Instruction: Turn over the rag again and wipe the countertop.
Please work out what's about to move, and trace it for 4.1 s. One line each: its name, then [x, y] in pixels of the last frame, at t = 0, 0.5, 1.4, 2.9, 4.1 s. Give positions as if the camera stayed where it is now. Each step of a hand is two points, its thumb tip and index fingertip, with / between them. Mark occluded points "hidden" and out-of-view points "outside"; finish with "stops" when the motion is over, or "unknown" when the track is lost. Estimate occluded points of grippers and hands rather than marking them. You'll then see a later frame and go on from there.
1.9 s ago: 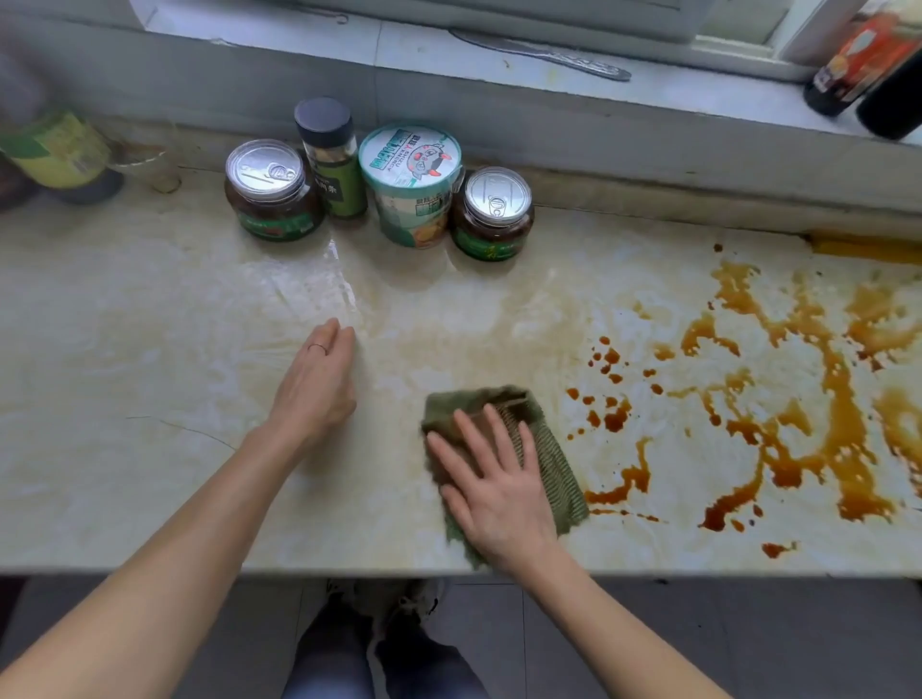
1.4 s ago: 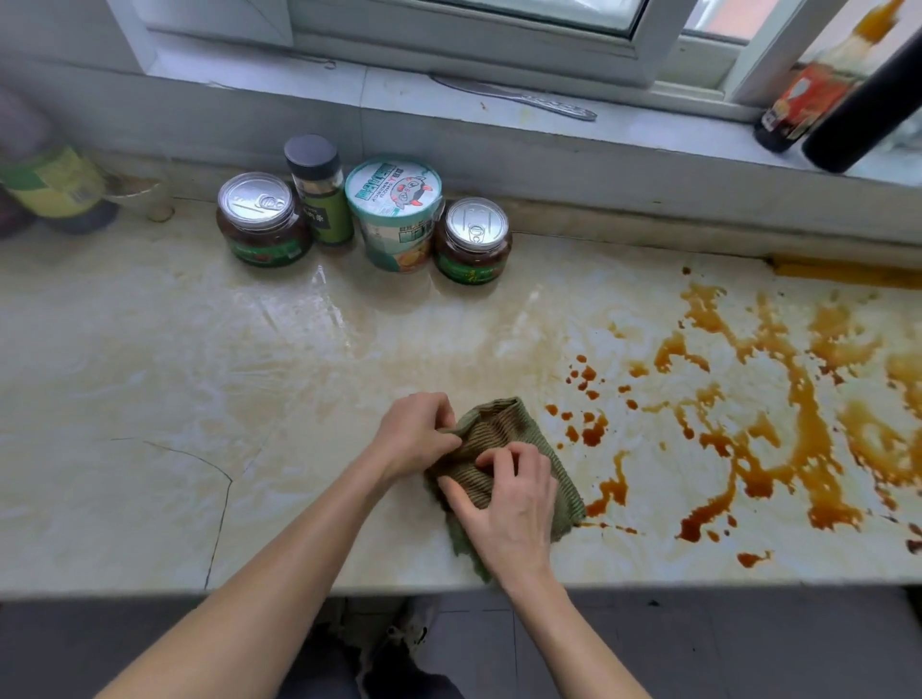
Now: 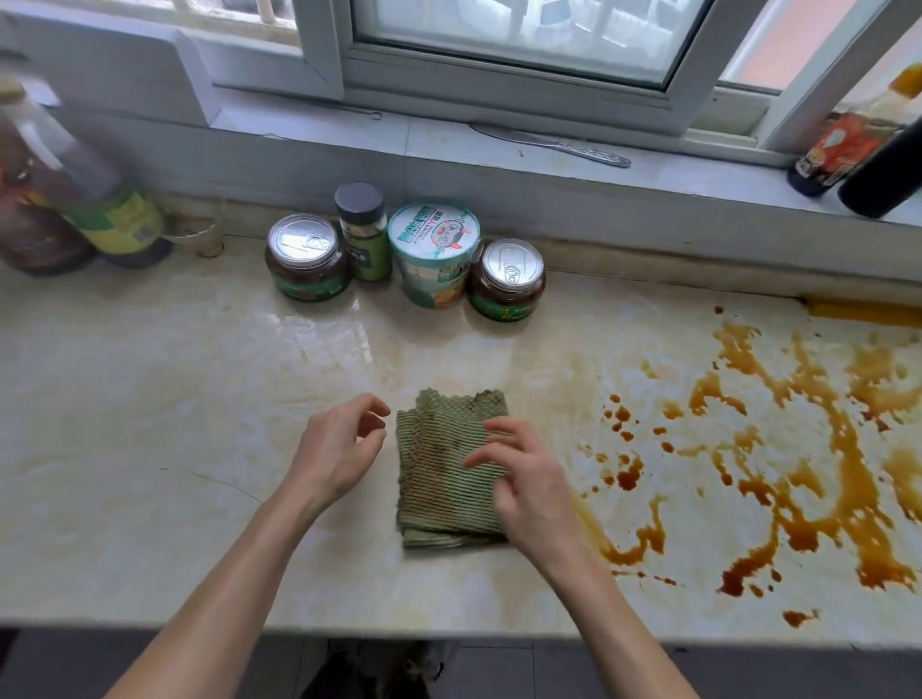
green rag: [452, 470] [481, 458] [536, 469] [512, 443] [540, 499]
left hand: [380, 425]/[389, 410] [381, 426]/[394, 408] [381, 440]/[394, 406] [382, 446]/[395, 406] [382, 450]/[395, 400]
right hand: [505, 476]/[469, 468] [442, 465]/[452, 419] [501, 456]/[538, 423] [469, 467]/[451, 425] [494, 494]/[498, 456]

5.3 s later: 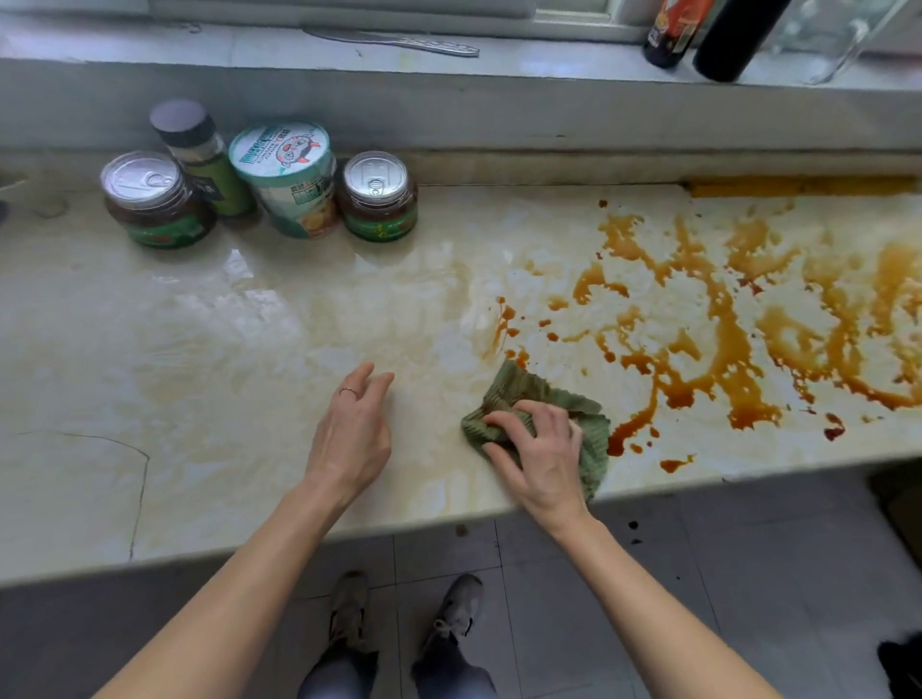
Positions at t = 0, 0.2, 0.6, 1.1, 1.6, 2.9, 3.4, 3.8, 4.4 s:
green rag: [539, 428] [529, 428] [568, 401] [572, 402] [535, 394] [545, 280] [508, 249] [530, 264] [531, 347]
left hand: [367, 415]/[386, 369] [373, 408]/[387, 360] [383, 389]/[379, 345] [380, 390]/[378, 342] [378, 393]/[379, 339] [411, 336]/[381, 287] [450, 348]/[395, 278] [452, 354]/[396, 279] [452, 362]/[396, 282]
right hand: [491, 441]/[492, 415] [514, 448]/[504, 401] [539, 408]/[525, 375] [553, 412]/[539, 367] [500, 407]/[493, 360] [521, 280]/[515, 244] [477, 249]/[466, 215] [506, 269]/[492, 229] [513, 367]/[485, 328]

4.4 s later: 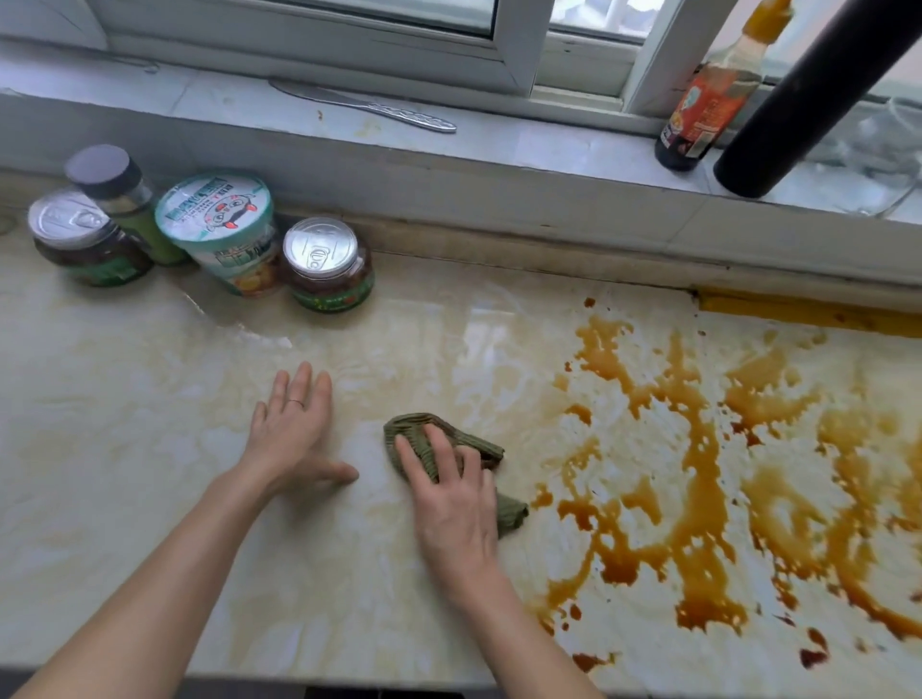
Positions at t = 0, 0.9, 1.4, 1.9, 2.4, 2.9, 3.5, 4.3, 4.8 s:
green rag: [455, 470] [479, 511] [514, 487] [520, 528] [517, 578] [538, 599] [642, 570] [618, 547] [633, 516]
left hand: [360, 471]/[321, 365] [355, 476]/[318, 371] [359, 501]/[377, 439] [344, 504]/[377, 435] [353, 548]/[388, 476] [417, 597]/[441, 522] stops
right hand: [428, 490]/[406, 439] [438, 524]/[433, 472] [473, 482]/[471, 438] [475, 528]/[475, 478] [467, 595]/[457, 538] [501, 653]/[473, 602] [611, 611]/[582, 565] [592, 595]/[561, 556] [595, 540]/[570, 497]

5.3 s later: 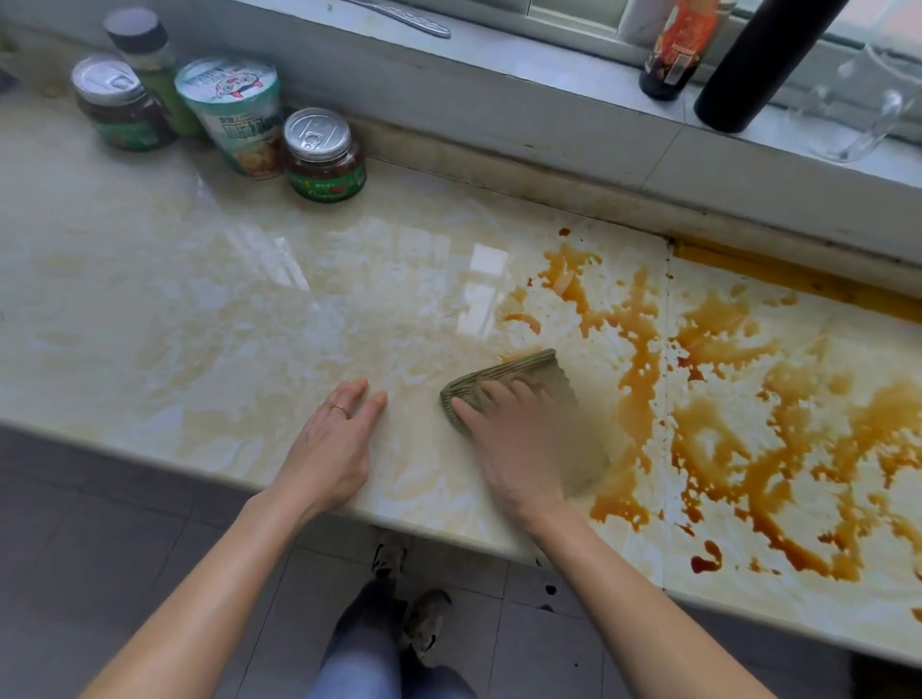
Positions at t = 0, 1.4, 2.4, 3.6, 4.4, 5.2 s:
green rag: [524, 415] [517, 376] [557, 321] [534, 258] [573, 290] [559, 359]
left hand: [353, 430]/[379, 379] [400, 369]/[418, 320] [404, 350]/[417, 319] [456, 257]/[464, 215] [452, 264]/[462, 218] [449, 266]/[459, 230]
right hand: [484, 432]/[463, 397] [476, 368]/[466, 331] [526, 309]/[523, 272] [504, 250]/[505, 218] [547, 281]/[560, 242] [527, 347]/[534, 306]

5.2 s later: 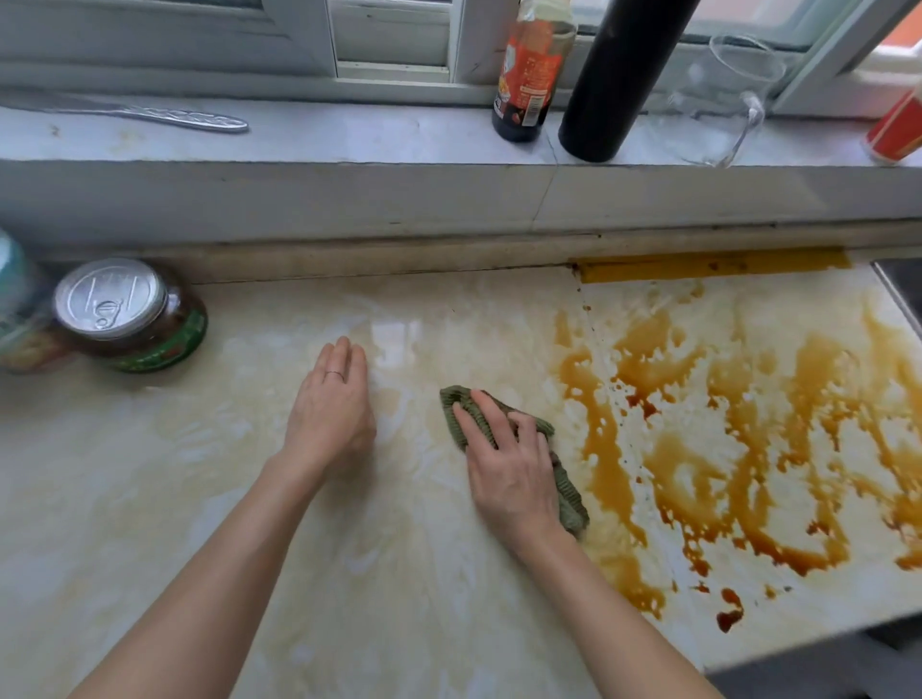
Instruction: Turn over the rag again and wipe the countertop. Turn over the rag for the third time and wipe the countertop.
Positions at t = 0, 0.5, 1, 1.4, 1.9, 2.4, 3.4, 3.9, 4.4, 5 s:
green rag: [516, 455] [555, 473] [548, 532] [568, 579] [599, 615] [634, 610] [555, 565] [508, 579] [518, 544] [522, 572]
left hand: [354, 393]/[349, 342] [355, 394]/[351, 345] [392, 502]/[408, 430] [418, 575]/[426, 498] [451, 628]/[457, 543] [572, 556]/[507, 516] [545, 586]/[556, 568] [427, 562]/[434, 539] [412, 563]/[429, 539] [411, 561]/[426, 535]
right hand: [476, 451]/[468, 404] [513, 459]/[513, 413] [497, 520]/[495, 464] [511, 581]/[498, 524] [549, 633]/[522, 586] [619, 549]/[580, 509] [630, 491]/[594, 463] [463, 606]/[436, 551] [479, 553]/[471, 496] [498, 620]/[463, 568]

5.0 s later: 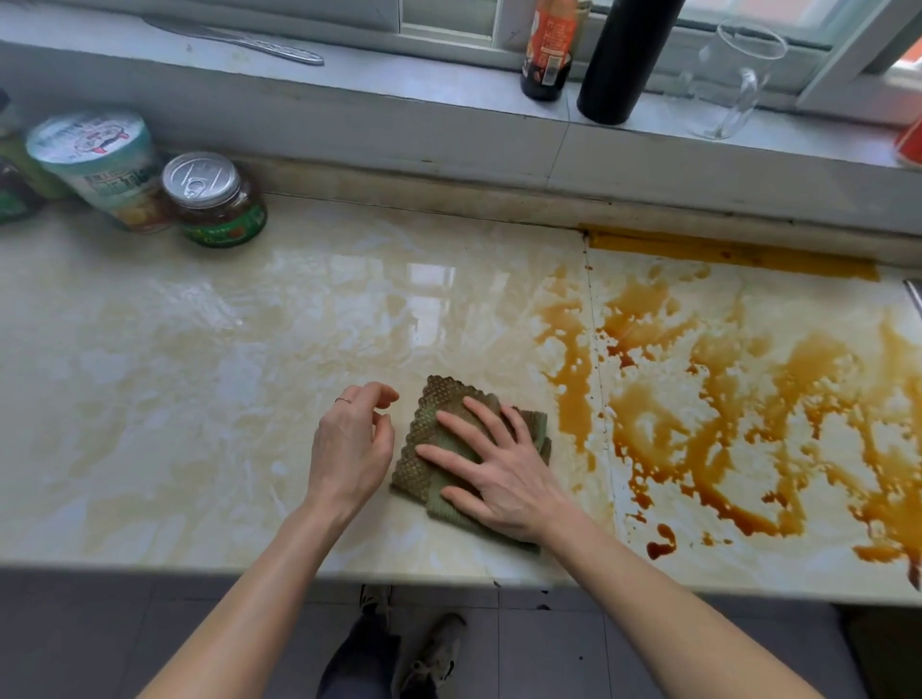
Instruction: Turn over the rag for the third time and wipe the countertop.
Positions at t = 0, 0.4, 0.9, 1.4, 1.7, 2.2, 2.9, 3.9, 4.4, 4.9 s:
green rag: [473, 458] [482, 476] [526, 484] [600, 490] [580, 514] [600, 473] [547, 423] [482, 350] [449, 360] [549, 322]
left hand: [378, 414]/[395, 398] [385, 422]/[399, 405] [407, 434]/[424, 415] [424, 456]/[436, 411] [425, 461]/[438, 410] [427, 460]/[436, 411] [427, 464]/[437, 413] [396, 364]/[413, 339] [388, 345]/[405, 319] [482, 327]/[495, 296]
right hand: [443, 490]/[423, 443] [428, 488]/[435, 439] [512, 478]/[491, 458] [585, 489]/[571, 459] [571, 520]/[549, 491] [583, 473]/[573, 441] [511, 431]/[508, 389] [444, 362]/[437, 325] [407, 379]/[401, 347] [513, 321]/[516, 293]

